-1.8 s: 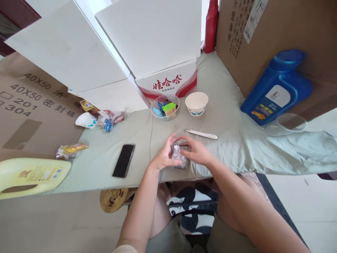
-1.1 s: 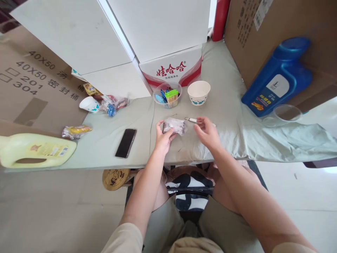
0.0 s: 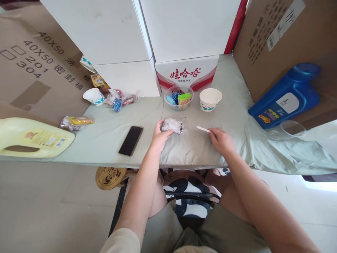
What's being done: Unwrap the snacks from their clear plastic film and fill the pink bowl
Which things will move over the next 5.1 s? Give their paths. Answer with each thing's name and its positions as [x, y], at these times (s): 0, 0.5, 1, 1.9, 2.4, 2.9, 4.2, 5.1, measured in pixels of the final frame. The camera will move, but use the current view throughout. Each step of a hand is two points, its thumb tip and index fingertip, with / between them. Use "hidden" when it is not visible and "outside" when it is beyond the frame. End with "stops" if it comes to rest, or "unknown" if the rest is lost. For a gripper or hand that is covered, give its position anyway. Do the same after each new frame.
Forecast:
brown snack packet: [172, 126] [181, 130] [189, 132] [188, 139] [189, 143] [215, 96] [185, 90] [185, 90]
clear plastic film: [172, 126] [182, 130] [185, 132] [182, 148] [179, 149] [180, 141] [181, 141] [194, 139]
white utility knife: [206, 131] [217, 130] stops
left hand: [174, 130]/[166, 121] [177, 131]/[173, 123] [169, 132]/[166, 123] [176, 141]/[174, 133] [180, 132]/[177, 135] [166, 125]/[168, 126] [176, 169]/[183, 156] [173, 143]/[173, 146]
right hand: [210, 133]/[205, 131] [195, 140]/[194, 131] [214, 134]/[212, 127] [196, 142]/[190, 137] [193, 146]/[188, 132] [205, 104]/[210, 93] [199, 168]/[193, 154] [213, 150]/[215, 141]

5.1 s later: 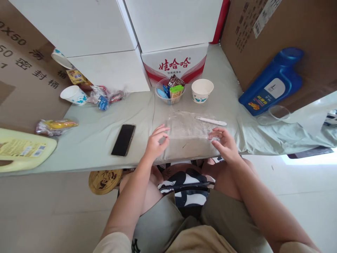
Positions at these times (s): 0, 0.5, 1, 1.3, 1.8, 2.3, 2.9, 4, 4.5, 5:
clear plastic film: [190, 132] [183, 132] [184, 134] [185, 135] [182, 140] [184, 149] [180, 131] [182, 137] [185, 125] [183, 125]
left hand: [169, 138]/[169, 142] [150, 127]/[154, 132] [162, 131]/[161, 131] [161, 135]/[160, 129] [162, 134]/[159, 125] [172, 136]/[172, 128] [178, 126]/[178, 124] [171, 121]/[170, 127] [178, 127]/[178, 120] [174, 128]/[177, 121]
right hand: [209, 141]/[211, 132] [207, 137]/[207, 142] [208, 134]/[213, 127] [211, 132]/[212, 128] [207, 142]/[203, 129] [186, 143]/[184, 127] [182, 128]/[184, 124] [197, 117]/[190, 124] [193, 120]/[197, 108] [187, 123]/[189, 125]

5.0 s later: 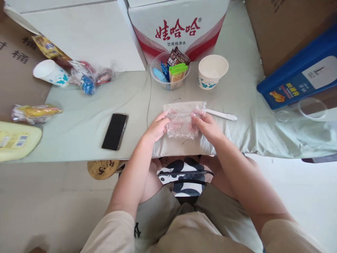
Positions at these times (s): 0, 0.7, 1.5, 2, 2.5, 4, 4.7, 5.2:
clear plastic film: [184, 119] [182, 119] [182, 110] [212, 54] [209, 72] [211, 74] hidden hidden
red and black snack packet: [105, 77] [105, 77] [105, 77] [105, 77] [105, 77] [119, 77] [172, 129] [179, 128]
clear plastic film: [107, 75] [107, 75] [107, 75] [107, 75] [107, 75] [120, 75] [170, 125] [180, 128]
left hand: [172, 122]/[177, 112] [170, 116]/[165, 115] [178, 106]/[178, 108] [208, 59]/[206, 59] [227, 61]/[226, 58] [126, 77]/[127, 80] [170, 127]/[153, 105] [180, 129]/[181, 128]
right hand: [189, 117]/[190, 120] [194, 113]/[195, 118] [201, 114]/[200, 112] [209, 97]/[203, 102] [205, 96]/[201, 103] [183, 121]/[178, 122] [181, 135]/[181, 137] [189, 128]/[184, 126]

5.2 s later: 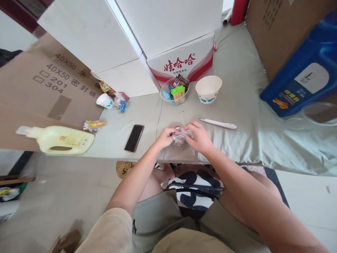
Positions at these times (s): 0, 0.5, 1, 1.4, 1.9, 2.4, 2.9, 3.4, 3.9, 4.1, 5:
white utility knife: [218, 124] [218, 124] [218, 124] [218, 124] [214, 122] [187, 125] [210, 121] stops
red and black snack packet: [180, 136] [179, 138] [193, 124] [188, 120] [173, 121] [176, 124] [169, 118] [180, 128] [183, 131] [182, 132] [180, 141]
clear plastic film: [180, 136] [179, 139] [193, 123] [187, 120] [173, 121] [178, 123] [168, 118] [178, 127] [177, 131] [179, 133] [178, 149]
left hand: [181, 136]/[182, 135] [178, 139]/[176, 133] [188, 130]/[185, 120] [184, 123]/[178, 114] [175, 124]/[164, 116] [182, 129]/[174, 116] [174, 122]/[163, 113] [175, 123]/[169, 116] [162, 130]/[159, 121] [166, 130]/[164, 121] [166, 158]/[167, 161]
right hand: [186, 135]/[182, 134] [184, 139]/[180, 127] [192, 129]/[197, 121] [192, 124]/[197, 114] [218, 124]/[215, 118] [192, 127]/[188, 126] [211, 124]/[209, 122] [201, 127]/[197, 116] [210, 125]/[204, 125] [204, 128]/[201, 121] [196, 147]/[195, 143]

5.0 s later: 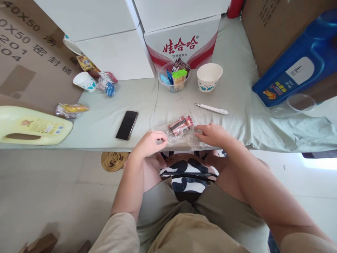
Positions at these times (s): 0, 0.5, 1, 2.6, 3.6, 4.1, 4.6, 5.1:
red and black snack packet: [181, 126] [178, 127] [182, 127] [191, 56] [172, 68] stops
clear plastic film: [180, 134] [176, 141] [174, 137] [167, 132] [173, 128] [176, 127] [185, 117] [184, 117]
left hand: [167, 143]/[168, 147] [173, 134]/[173, 125] [165, 118]/[165, 118] [159, 113]/[159, 112] [166, 113]/[167, 113] [165, 106]/[165, 106] [169, 132]/[168, 134] [161, 113]/[160, 119]
right hand: [196, 133]/[194, 129] [187, 126]/[184, 119] [183, 131]/[182, 115] [185, 62]/[185, 49] [195, 123]/[181, 109] [199, 121]/[196, 122] [205, 120]/[206, 121] [206, 113]/[211, 118]

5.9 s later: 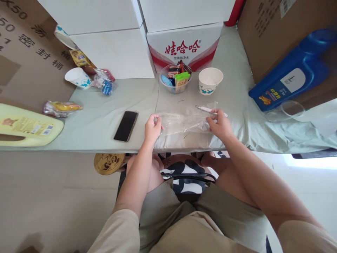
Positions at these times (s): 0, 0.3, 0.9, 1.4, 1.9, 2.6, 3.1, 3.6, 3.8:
clear plastic film: [184, 122] [184, 127] [192, 142] [191, 120] [187, 123] [188, 126] [186, 116] [187, 121] [188, 123]
left hand: [161, 118]/[160, 119] [163, 126]/[161, 118] [173, 128]/[174, 117] [186, 126]/[186, 123] [187, 123]/[188, 118] [183, 123]/[178, 111] [186, 119]/[181, 113] [176, 113]/[176, 116] [181, 118]/[178, 119]
right hand: [207, 118]/[209, 114] [208, 122]/[211, 112] [191, 136]/[189, 120] [187, 124]/[188, 118] [192, 122]/[184, 118] [196, 114]/[197, 106] [195, 113]/[191, 113] unknown

